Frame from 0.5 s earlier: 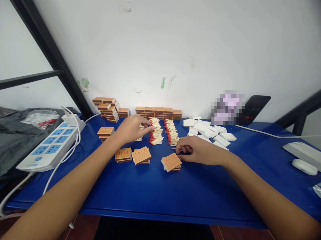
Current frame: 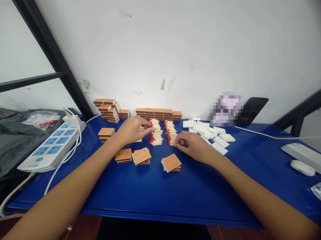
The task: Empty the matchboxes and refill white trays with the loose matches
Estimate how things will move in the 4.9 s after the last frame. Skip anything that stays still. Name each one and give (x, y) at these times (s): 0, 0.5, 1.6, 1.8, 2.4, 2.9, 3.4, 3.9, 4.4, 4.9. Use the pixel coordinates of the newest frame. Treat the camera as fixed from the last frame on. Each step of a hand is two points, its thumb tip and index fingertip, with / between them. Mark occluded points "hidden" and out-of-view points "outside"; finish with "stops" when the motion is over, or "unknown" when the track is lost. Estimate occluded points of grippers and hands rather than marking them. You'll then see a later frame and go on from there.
orange matchbox sleeve: (171, 162) (171, 162) (169, 131) (167, 132) (180, 123) (179, 111) (176, 111) stops
white matchbox tray: hidden hidden hidden (158, 132) (158, 127) (153, 125) (154, 126) (158, 131) (168, 139) (158, 149)
left hand: (155, 129)/(151, 129) (155, 128)/(152, 129) (167, 139)/(166, 126) (166, 139)/(166, 128) (160, 134)/(159, 123) (154, 130)/(151, 122) (155, 130)/(153, 123) (160, 138)/(160, 122) (163, 134)/(162, 118) (156, 121)/(154, 113)
right hand: (176, 144)/(177, 146) (176, 171)/(170, 157) (175, 135)/(176, 131) (174, 137)/(174, 132) (183, 123)/(186, 129) (182, 110)/(184, 111) (179, 113)/(183, 112) (174, 130)/(171, 121) (169, 145)/(167, 136) (160, 155)/(160, 149)

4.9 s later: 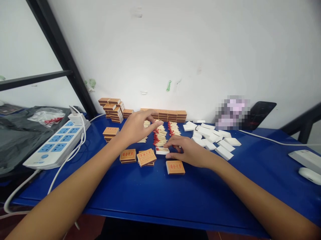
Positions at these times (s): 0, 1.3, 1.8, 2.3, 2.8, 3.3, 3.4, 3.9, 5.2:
white matchbox tray: (162, 151) (160, 151) (160, 150) (160, 147) (161, 147) (162, 146) (162, 145) (162, 161) hidden
left hand: (162, 122)/(160, 114) (161, 122)/(159, 116) (161, 121)/(159, 116) (159, 120)/(157, 118) (158, 120)/(156, 119) (158, 120)/(156, 121) (157, 120)/(156, 121) (158, 120)/(156, 122) (158, 122)/(156, 123)
right hand: (165, 156)/(164, 151) (162, 152)/(160, 153) (161, 152)/(160, 153) (164, 143)/(163, 141) (163, 152)/(162, 144) (162, 151)/(162, 143) (163, 151)/(162, 142) (164, 165)/(165, 163) (166, 156)/(167, 152)

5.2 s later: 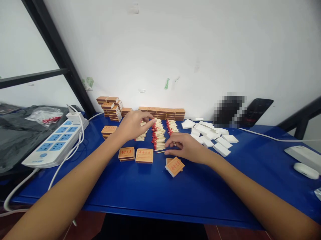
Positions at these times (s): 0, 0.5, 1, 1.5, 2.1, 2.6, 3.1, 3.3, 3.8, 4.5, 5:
orange matchbox sleeve: (175, 167) (175, 167) (172, 181) (172, 151) (170, 128) (172, 123) (158, 119) (154, 118) (142, 106) stops
white matchbox tray: hidden hidden hidden hidden hidden (160, 126) (147, 120) (143, 118) (134, 114) (159, 129) (183, 150)
left hand: (156, 120)/(154, 121) (155, 120)/(154, 122) (155, 120)/(154, 122) (162, 127)/(159, 124) (168, 136)/(166, 128) (162, 132)/(161, 125) (149, 126)/(148, 120) (143, 123)/(143, 118) (135, 119)/(134, 114) (161, 135)/(160, 127) (172, 137)/(169, 129)
right hand: (164, 153)/(166, 150) (162, 146)/(165, 149) (183, 184)/(174, 174) (174, 162)/(171, 150) (172, 135)/(177, 131) (177, 125)/(181, 128) (159, 127)/(159, 116) (158, 123)/(157, 117) (143, 108)/(144, 106) (163, 136)/(160, 124) (186, 155)/(183, 147)

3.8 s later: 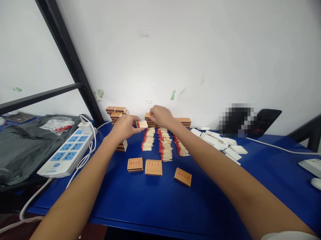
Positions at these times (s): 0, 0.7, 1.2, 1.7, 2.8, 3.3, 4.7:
white matchbox tray: (142, 124) (168, 140) (192, 162) (189, 160) (186, 155) (202, 149) hidden
orange matchbox sleeve: (183, 177) (183, 177) (183, 177) (183, 177) (183, 177) (183, 177) (185, 152)
left hand: (143, 129)/(142, 124) (170, 146)/(168, 139) (181, 149)/(178, 141) (174, 137)/(171, 137) (170, 134)/(166, 135) (167, 134)/(165, 135) (178, 158)/(176, 147)
right hand: (151, 117)/(151, 116) (172, 148)/(168, 135) (195, 168)/(192, 158) (193, 161)/(189, 162) (189, 160)/(187, 153) (201, 154)/(202, 148) (188, 162)/(188, 153)

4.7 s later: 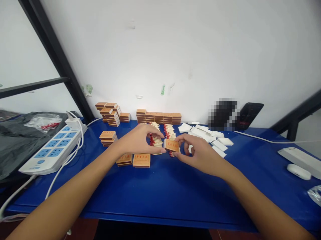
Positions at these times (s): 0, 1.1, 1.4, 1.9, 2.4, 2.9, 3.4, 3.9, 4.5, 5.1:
orange matchbox sleeve: (172, 145) (174, 135) (171, 161) (177, 173) stops
white matchbox tray: (165, 144) (159, 136) (144, 138) (140, 138) (138, 142) (137, 149) (136, 148) (136, 147) (135, 143) (131, 147)
orange matchbox: (141, 160) (141, 160) (141, 160) (141, 160) (141, 160) (141, 160) (141, 160) (141, 160) (141, 160) (143, 191)
left hand: (165, 150)/(164, 140) (159, 142)/(157, 133) (143, 144)/(141, 137) (138, 144)/(137, 137) (138, 149)/(138, 139) (137, 154)/(136, 147) (136, 142)/(133, 138) (134, 139)/(133, 136) (131, 128)/(132, 125) (129, 126)/(131, 123)
right hand: (175, 154)/(175, 146) (176, 138)/(180, 142) (172, 162)/(179, 164) (170, 165)/(182, 167) (144, 149)/(144, 139) (137, 154)/(142, 152) (137, 145)/(141, 144) (138, 154)/(139, 145) (134, 150)/(140, 146) (130, 153)/(137, 152)

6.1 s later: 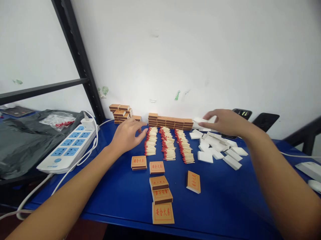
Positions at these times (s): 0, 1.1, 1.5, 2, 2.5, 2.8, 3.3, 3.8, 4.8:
orange matchbox sleeve: (194, 182) (194, 182) (194, 182) (199, 154) (180, 120) (164, 114) (162, 116) stops
orange matchbox: (157, 167) (157, 167) (157, 167) (157, 167) (157, 167) (157, 167) (157, 167) (157, 167) (164, 138)
left hand: (146, 129)/(147, 127) (147, 130)/(148, 126) (147, 130)/(148, 127) (149, 132)/(150, 129) (148, 132)/(149, 129) (149, 133)/(150, 131) (149, 133)/(150, 130) (148, 130)/(149, 128) (160, 145)/(160, 136)
right hand: (199, 124)/(204, 123) (195, 135)/(194, 135) (198, 147)/(199, 146) (199, 160)/(201, 156) (176, 120)/(183, 117) (159, 115)/(169, 113) (165, 118)/(166, 117) (162, 156)/(162, 153) (168, 144)/(170, 135)

